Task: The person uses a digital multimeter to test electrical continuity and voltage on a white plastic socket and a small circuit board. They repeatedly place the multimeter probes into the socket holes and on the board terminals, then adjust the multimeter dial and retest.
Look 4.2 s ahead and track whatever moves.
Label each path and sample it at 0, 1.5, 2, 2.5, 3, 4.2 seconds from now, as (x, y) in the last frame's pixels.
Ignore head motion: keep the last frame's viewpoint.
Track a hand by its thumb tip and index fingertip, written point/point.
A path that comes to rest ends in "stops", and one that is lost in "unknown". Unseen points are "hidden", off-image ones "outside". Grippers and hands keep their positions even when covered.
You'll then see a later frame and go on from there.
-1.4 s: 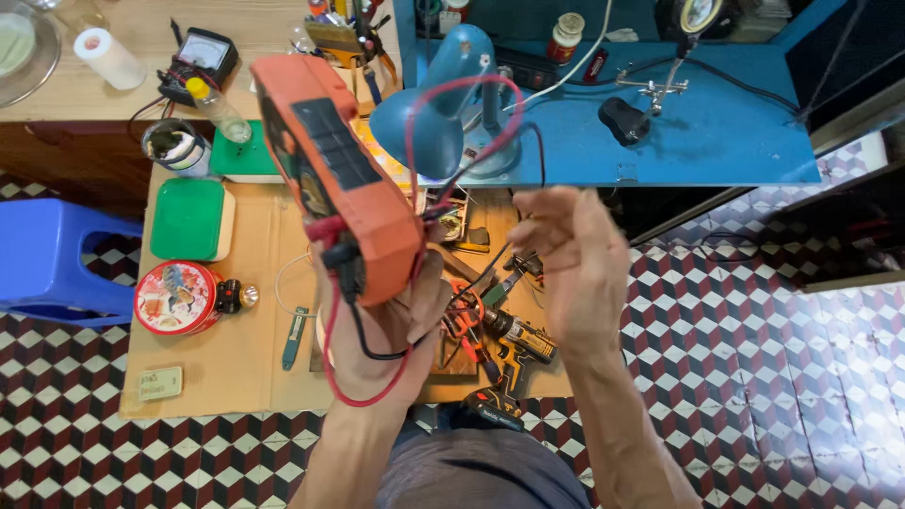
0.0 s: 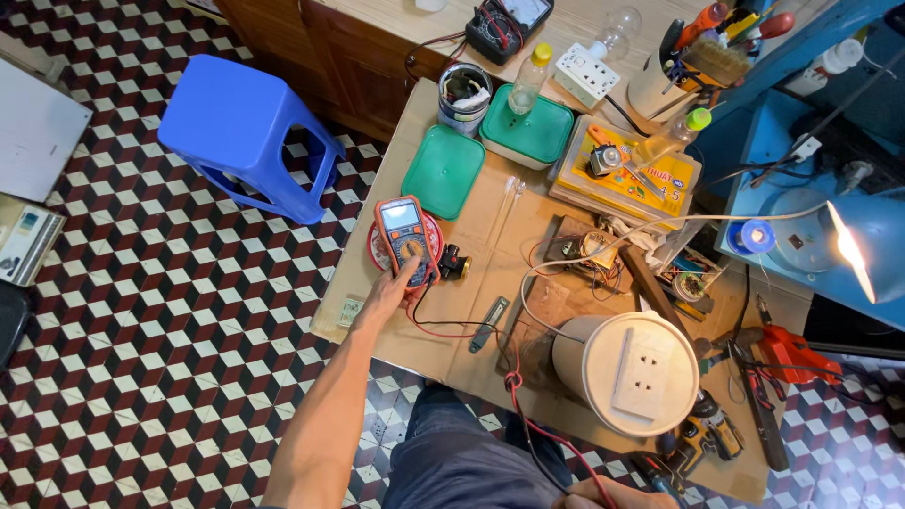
red test probe with lead: hidden (547, 419) (534, 425) (531, 423) (528, 416) (499, 313)
left hand: (413, 260)/(418, 274) (405, 257)/(395, 264) (415, 261)/(404, 255) (415, 264)/(410, 260) (413, 263)/(412, 259) (542, 338)/(560, 360)

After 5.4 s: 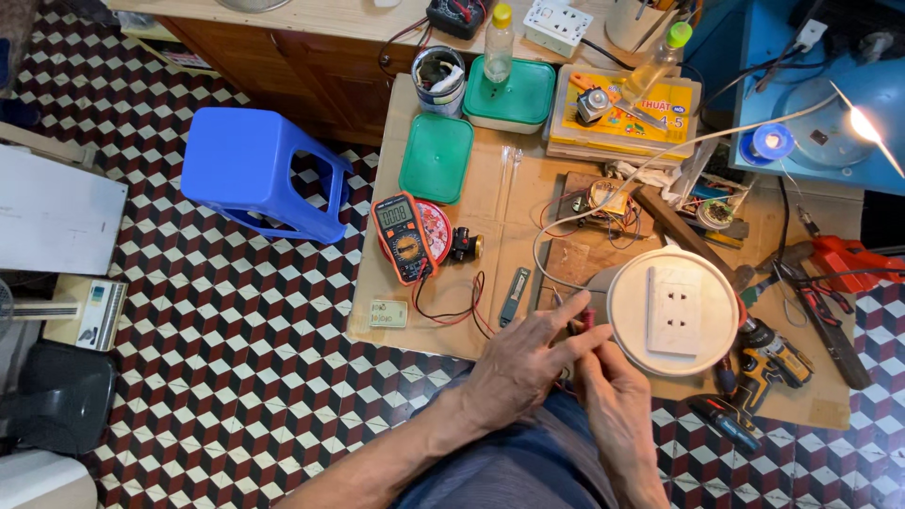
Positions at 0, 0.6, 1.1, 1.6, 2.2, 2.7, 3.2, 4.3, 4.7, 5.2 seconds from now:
red test probe with lead: (587, 325) (554, 299) (597, 242) (742, 332) (704, 313) (699, 321) (548, 191) (381, 196) (651, 322) (620, 352)
black test probe with lead: (574, 339) (760, 443) outside (791, 305) (760, 304) (776, 293) outside (829, 379) (788, 363) (738, 350)
left hand: (559, 357)/(590, 324) (561, 288)/(570, 266) (608, 248)/(610, 223) (769, 351)/(771, 320) (707, 328)/(712, 293) (667, 331)/(686, 287) (578, 232)/(574, 211) (444, 207)/(449, 188) (654, 340)/(660, 322) (634, 363)/(632, 340)
right hand: (586, 348)/(574, 331) (789, 438)/(788, 408) outside (815, 318)/(790, 271) (772, 322)/(758, 296) (780, 306)/(765, 294) (892, 388)/(891, 357) (823, 382)/(819, 364) (807, 366)/(776, 347) (731, 351)/(730, 341)

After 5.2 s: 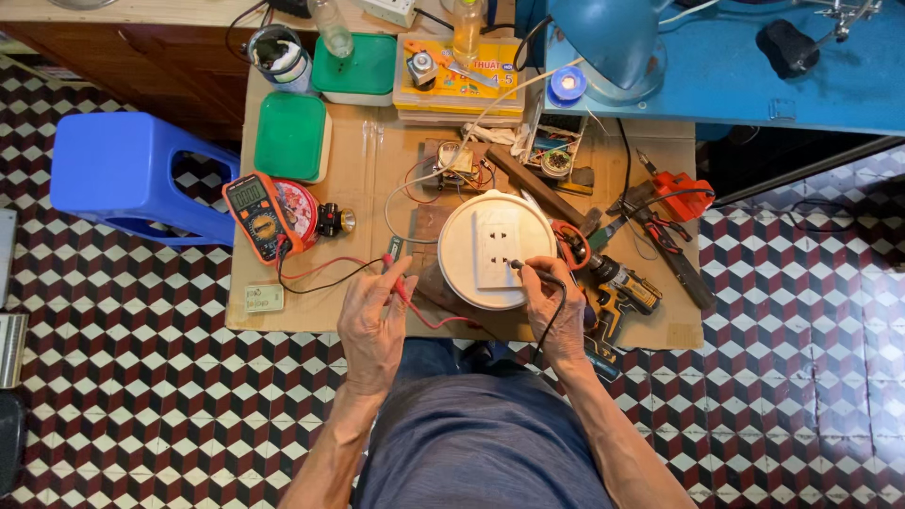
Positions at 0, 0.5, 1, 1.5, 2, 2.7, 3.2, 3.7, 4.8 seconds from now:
red test probe with lead: (396, 279) (450, 269) (449, 266) (445, 264) (444, 263) (445, 264) (446, 264) (455, 263) (467, 266)
black test probe with lead: (534, 270) (531, 269) (529, 264) (527, 256) (512, 259) (522, 257) (528, 257) (524, 257) (533, 259)
left hand: (412, 287)/(405, 265) (450, 269)/(457, 260) (454, 267)/(462, 262) (448, 263)/(458, 257) (448, 263)/(458, 257) (449, 264)/(459, 259) (450, 265)/(460, 258) (466, 265)/(467, 257) (476, 262)/(476, 255)
right hand: (526, 271)/(531, 264) (520, 268)/(527, 265) (516, 267)/(521, 262) (518, 248)/(518, 256) (504, 253)/(507, 257) (513, 248)/(512, 258) (522, 246)/(520, 252) (518, 246)/(515, 254) (532, 249)/(530, 252)

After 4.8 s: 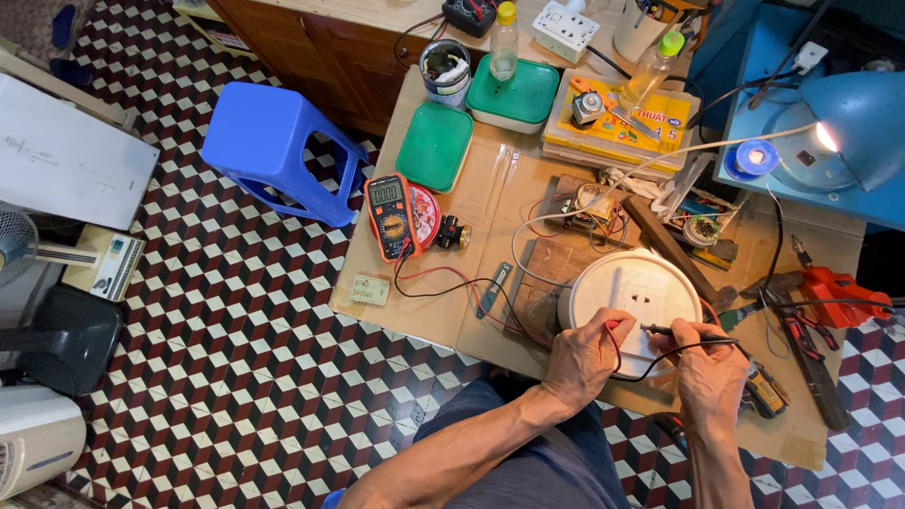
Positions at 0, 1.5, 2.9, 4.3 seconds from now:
red test probe with lead: (611, 327) (634, 359) (605, 336) (623, 342)
black test probe with lead: (679, 334) (665, 346) (658, 341) (669, 347)
left hand: (623, 325)/(624, 317) (627, 358)/(640, 338) (614, 341)/(618, 321) (621, 352)/(632, 332)
right hand: (682, 323)/(676, 325) (654, 341)/(662, 335) (647, 343)/(655, 332) (660, 346)/(666, 339)

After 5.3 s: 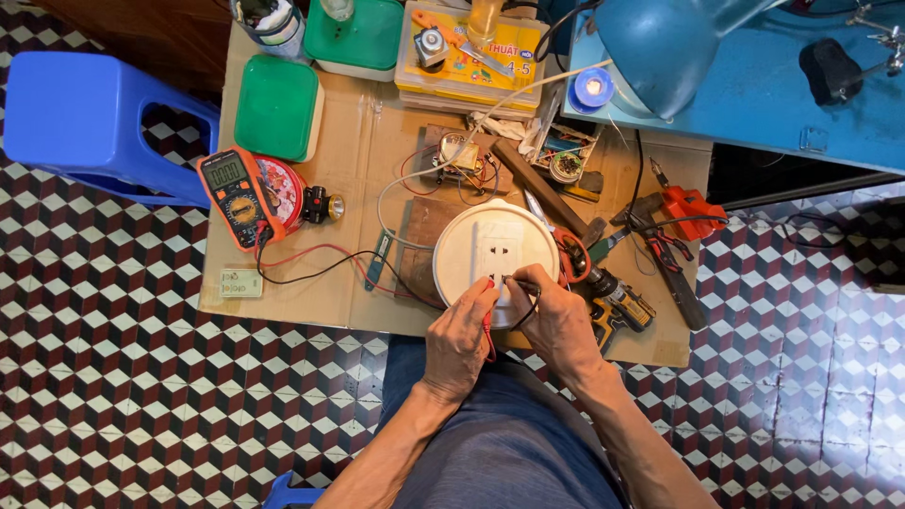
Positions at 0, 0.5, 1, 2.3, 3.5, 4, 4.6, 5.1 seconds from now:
black test probe with lead: (523, 286) (534, 272) (526, 275) (535, 265) (526, 256) stops
left hand: (481, 315)/(493, 287) (483, 314)/(493, 287) (481, 312)/(492, 286) (492, 314)/(500, 292) (495, 314)/(504, 295) stops
right hand: (509, 286)/(517, 276) (524, 275)/(526, 273) (515, 280)/(520, 273) (524, 266)/(534, 268) (519, 259)/(532, 256) stops

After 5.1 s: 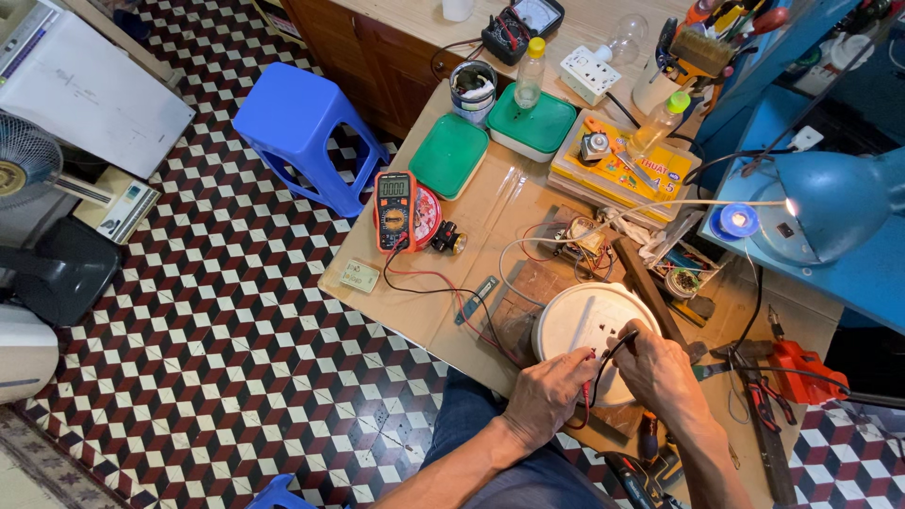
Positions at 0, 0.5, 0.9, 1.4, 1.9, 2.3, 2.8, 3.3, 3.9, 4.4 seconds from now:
red test probe with lead: (587, 370) (549, 352) (500, 331) (438, 280) (447, 272) (439, 275) (409, 268) (384, 262) (361, 266) (380, 261)
black test probe with lead: (625, 339) (633, 341) (518, 325) (443, 286) (454, 274) (445, 276) (414, 260) (388, 246) (370, 256) (389, 248)
left hand: (582, 379)/(594, 363) (552, 359)/(561, 338) (484, 327)/(488, 288) (392, 223)/(385, 213) (395, 219)/(382, 222) (400, 214)/(400, 230) (388, 233)/(402, 242) (378, 248)/(394, 251) (377, 255)/(380, 263) (397, 245)/(396, 249)
right hand: (611, 340)/(626, 346) (604, 329)/(602, 329) (518, 287)/(501, 294) (430, 269)/(430, 284) (437, 261)/(437, 277) (429, 268)/(430, 282) (424, 261)/(423, 246) (395, 239)/(397, 241) (407, 227)/(418, 221) (415, 220)/(416, 215)

